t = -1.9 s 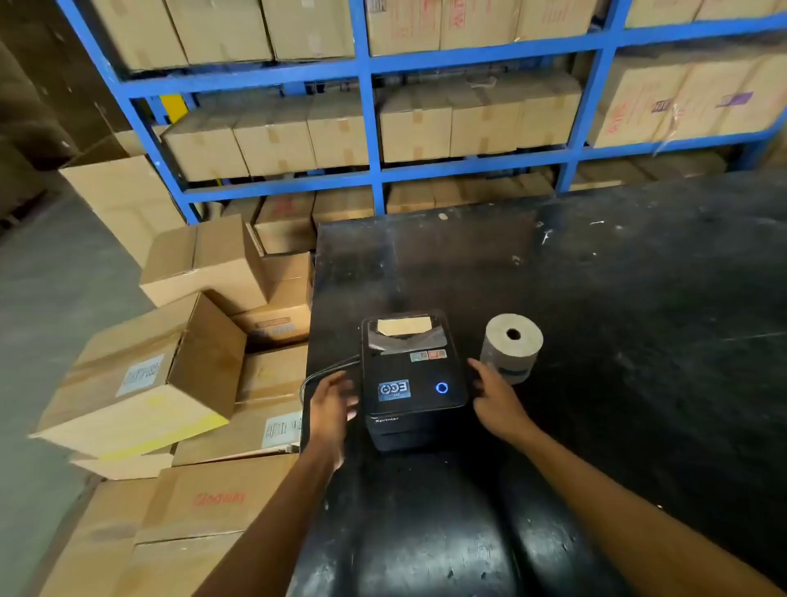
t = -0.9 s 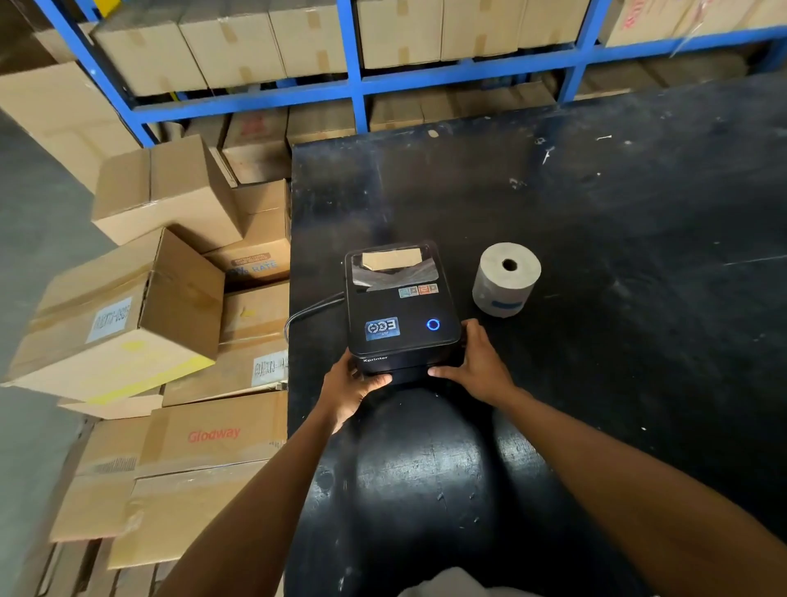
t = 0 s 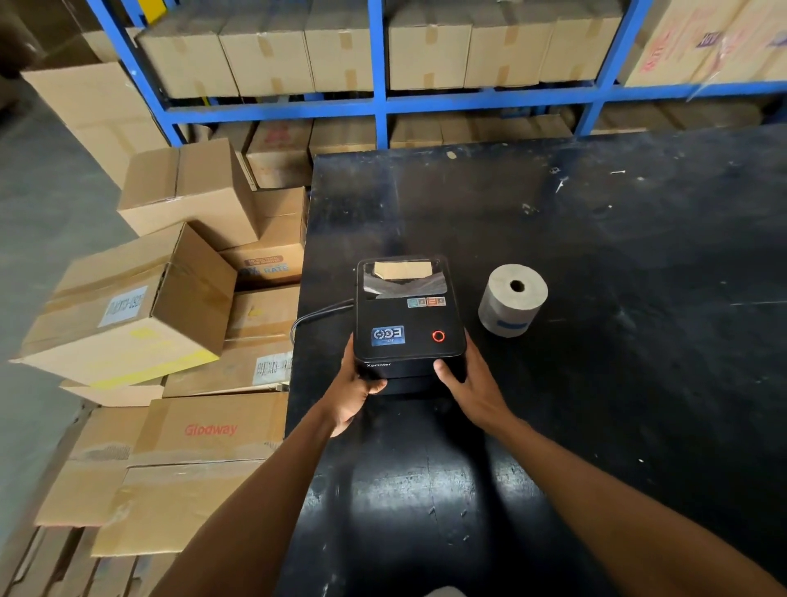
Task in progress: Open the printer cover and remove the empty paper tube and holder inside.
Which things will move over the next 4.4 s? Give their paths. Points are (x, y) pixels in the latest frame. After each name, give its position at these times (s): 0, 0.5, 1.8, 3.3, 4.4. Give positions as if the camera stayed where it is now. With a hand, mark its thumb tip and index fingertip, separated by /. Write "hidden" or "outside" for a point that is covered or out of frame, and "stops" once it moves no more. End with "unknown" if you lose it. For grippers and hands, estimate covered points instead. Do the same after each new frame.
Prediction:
black label printer cover: (407, 314) (407, 305) (396, 213) stops
empty brown cardboard tube: hidden hidden (402, 298) (548, 376) (548, 424)
black roll holder spindle: hidden hidden (429, 294) (582, 383) (588, 416)
flat black holder end plate: hidden hidden (371, 302) (470, 388) (472, 459)
left hand: (381, 392)/(370, 338) (376, 389)/(372, 331) (369, 314)/(365, 290) (495, 387)/(476, 379) (555, 438)/(546, 426)
right hand: (433, 361)/(453, 325) (439, 343)/(454, 317) (441, 297)/(438, 286) (597, 378)/(582, 376) (608, 401)/(597, 406)

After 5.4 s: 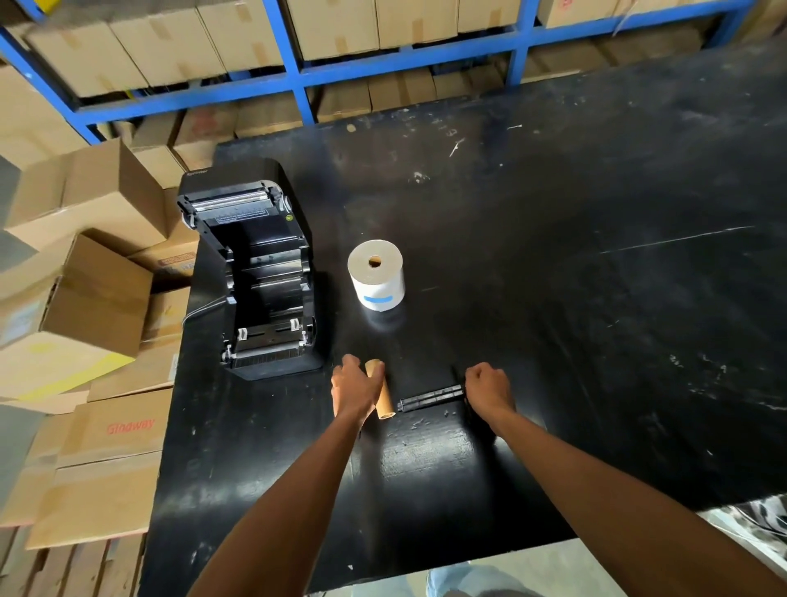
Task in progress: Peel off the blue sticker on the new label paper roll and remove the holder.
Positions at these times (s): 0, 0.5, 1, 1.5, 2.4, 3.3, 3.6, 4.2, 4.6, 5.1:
white label paper roll: (376, 275) (376, 275) (378, 271) (395, 294) (390, 317) (389, 324) (391, 330) (391, 342) (386, 345) (369, 347)
black roll holder spindle: (433, 398) (433, 395) (433, 395) (433, 395) (433, 395) (433, 395) (433, 395) (433, 395) (433, 396) (453, 373)
small blue sticker: (379, 299) (379, 299) (384, 298) (401, 289) (406, 312) (426, 299) (479, 352) (479, 367) stops
left hand: (381, 364)/(362, 367) (387, 292)/(373, 265) (396, 286)/(375, 273) (386, 271)/(393, 291) (391, 298)/(388, 309) (386, 297)/(379, 314) (382, 310)/(381, 324) (374, 324)/(384, 334) (369, 328)/(373, 336) (348, 334)/(353, 345)
right hand: (476, 368)/(470, 376) (427, 316)/(424, 306) (401, 291)/(402, 283) (415, 270)/(417, 269) (409, 295)/(410, 295) (427, 285)/(429, 289) (479, 350)/(481, 337) (490, 367)/(484, 351) (469, 377)/(465, 378) (486, 364)/(476, 364)

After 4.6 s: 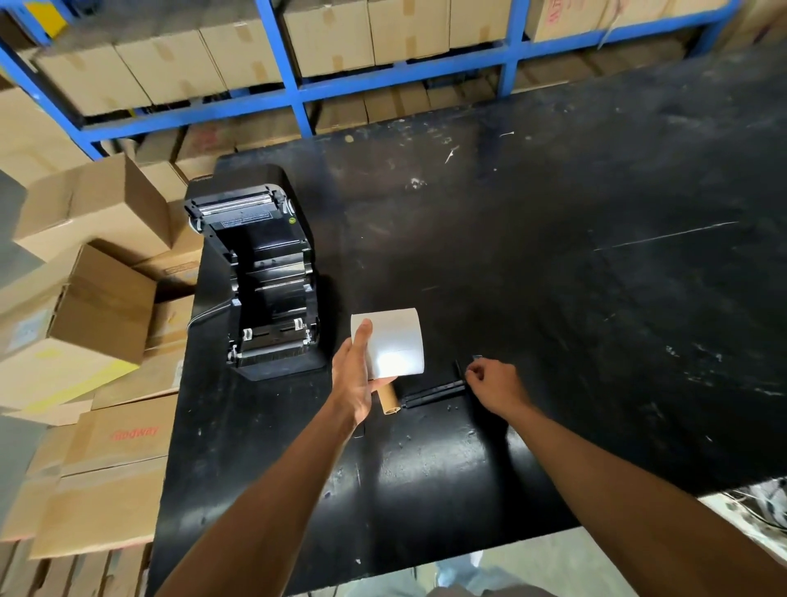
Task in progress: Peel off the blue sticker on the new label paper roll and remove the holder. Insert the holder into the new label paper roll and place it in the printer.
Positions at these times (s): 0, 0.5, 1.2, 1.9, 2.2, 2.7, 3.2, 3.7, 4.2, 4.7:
white label paper roll: (389, 342) (372, 346) (346, 331) (359, 309) (369, 310) (399, 297) (405, 305) (380, 308) (326, 286) (287, 296)
black roll holder spindle: (435, 393) (454, 369) (413, 316) (313, 312) (329, 308) (378, 290) (387, 298) (353, 308) (289, 283) (248, 292)
flat black holder end plate: (355, 412) (355, 412) (355, 412) (355, 412) (355, 412) (355, 412) (351, 411) (314, 359) (267, 282) (231, 290)
left hand: (371, 325)/(375, 334) (351, 331)/(356, 342) (324, 314)/(327, 327) (344, 293)/(310, 296) (363, 288)/(324, 291) (323, 322)/(329, 328) (365, 418)/(351, 403) (314, 361)/(314, 375) (258, 285)/(269, 286) (219, 291)/(229, 291)
right hand: (470, 373)/(466, 375) (486, 360)/(477, 360) (449, 308)/(439, 301) (396, 307)/(388, 305) (394, 274)/(386, 301) (429, 281)/(415, 293) (437, 285)/(415, 297) (410, 286)/(395, 299) (352, 261)/(344, 278) (310, 269)/(313, 286)

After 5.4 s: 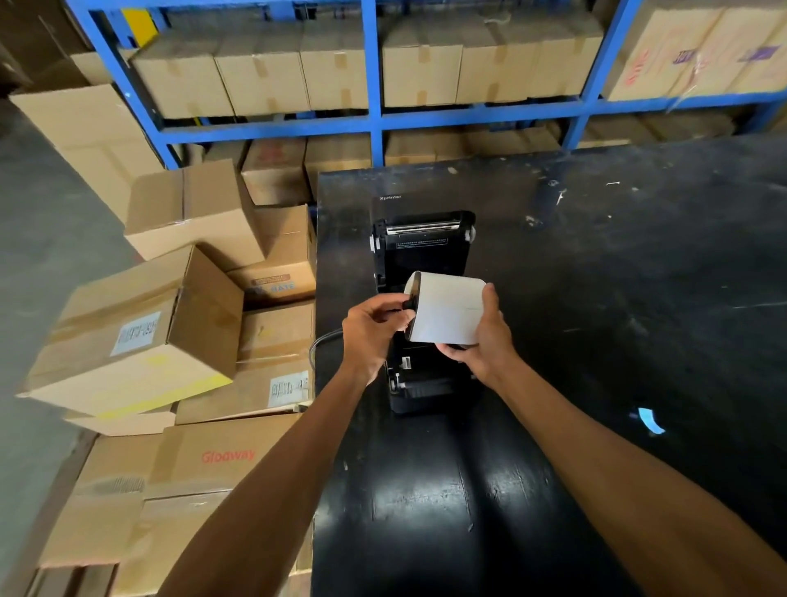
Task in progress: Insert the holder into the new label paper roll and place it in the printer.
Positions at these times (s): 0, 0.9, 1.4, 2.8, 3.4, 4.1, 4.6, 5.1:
white label paper roll: (446, 309) (418, 303) (423, 304) (425, 315) stops
left hand: (408, 318)/(406, 301) (414, 308)/(404, 302) (420, 313)/(400, 301) (413, 328)/(396, 314) (414, 327)/(395, 314) (408, 340)/(407, 297) (391, 341)/(393, 314) (409, 341)/(394, 336)
right hand: (481, 287)/(469, 303) (444, 282)/(447, 287) (448, 296)/(453, 293) (455, 332)/(457, 325) (459, 329)/(459, 318) (457, 338)/(460, 321) (446, 327)/(459, 322) (443, 333)/(451, 333)

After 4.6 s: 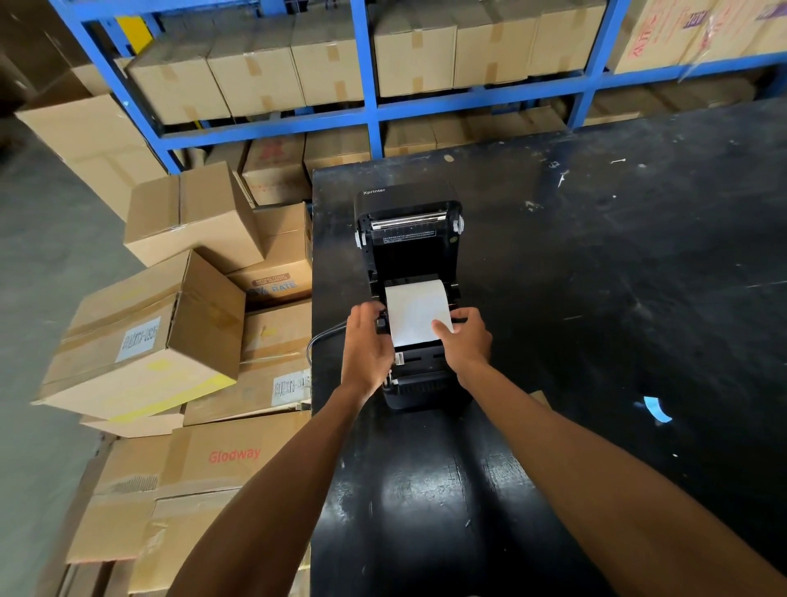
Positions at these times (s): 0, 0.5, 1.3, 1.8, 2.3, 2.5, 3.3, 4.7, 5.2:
white label paper roll: (418, 311) (419, 314) (419, 315) (417, 315) (417, 313) (418, 312) (420, 318) (421, 327) (423, 329)
left hand: (382, 338)/(383, 311) (400, 337)/(386, 332) (400, 346)/(386, 336) (423, 377)/(431, 365) (421, 370)/(422, 367) (425, 371)/(426, 372) (420, 381)/(417, 369) (425, 401)/(427, 400) (418, 417)/(427, 414)
right hand: (437, 322)/(451, 316) (434, 328)/(443, 327) (446, 329)/(447, 332) (446, 340)/(448, 338) (440, 341)/(447, 339) (451, 342)/(450, 340) (438, 374)/(438, 355) (465, 395)/(457, 392) (469, 410)/(462, 409)

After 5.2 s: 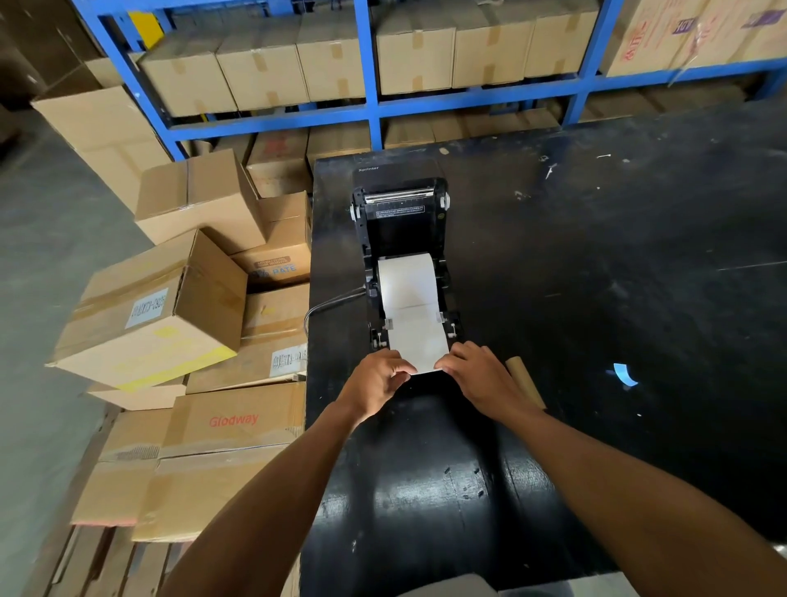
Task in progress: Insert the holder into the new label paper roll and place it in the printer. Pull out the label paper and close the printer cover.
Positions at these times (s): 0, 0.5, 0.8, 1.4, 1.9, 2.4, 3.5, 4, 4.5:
black label printer cover: (400, 203) (400, 203) (400, 203) (400, 197) (410, 264) (410, 289) stops
left hand: (404, 375)/(412, 372) (393, 383)/(415, 377) (365, 298)/(381, 306) (336, 187)/(358, 194) (359, 254)/(387, 264) (366, 293)/(368, 283) (370, 309)/(367, 294) (372, 304)/(364, 290) (373, 319)/(358, 295)
right hand: (450, 369)/(444, 369) (447, 374)/(436, 372) (442, 300)/(440, 286) (459, 169)/(440, 190) (444, 243)/(435, 249) (453, 283)/(460, 270) (454, 291)/(461, 278) (452, 291)/(461, 278) (459, 305)/(467, 291)

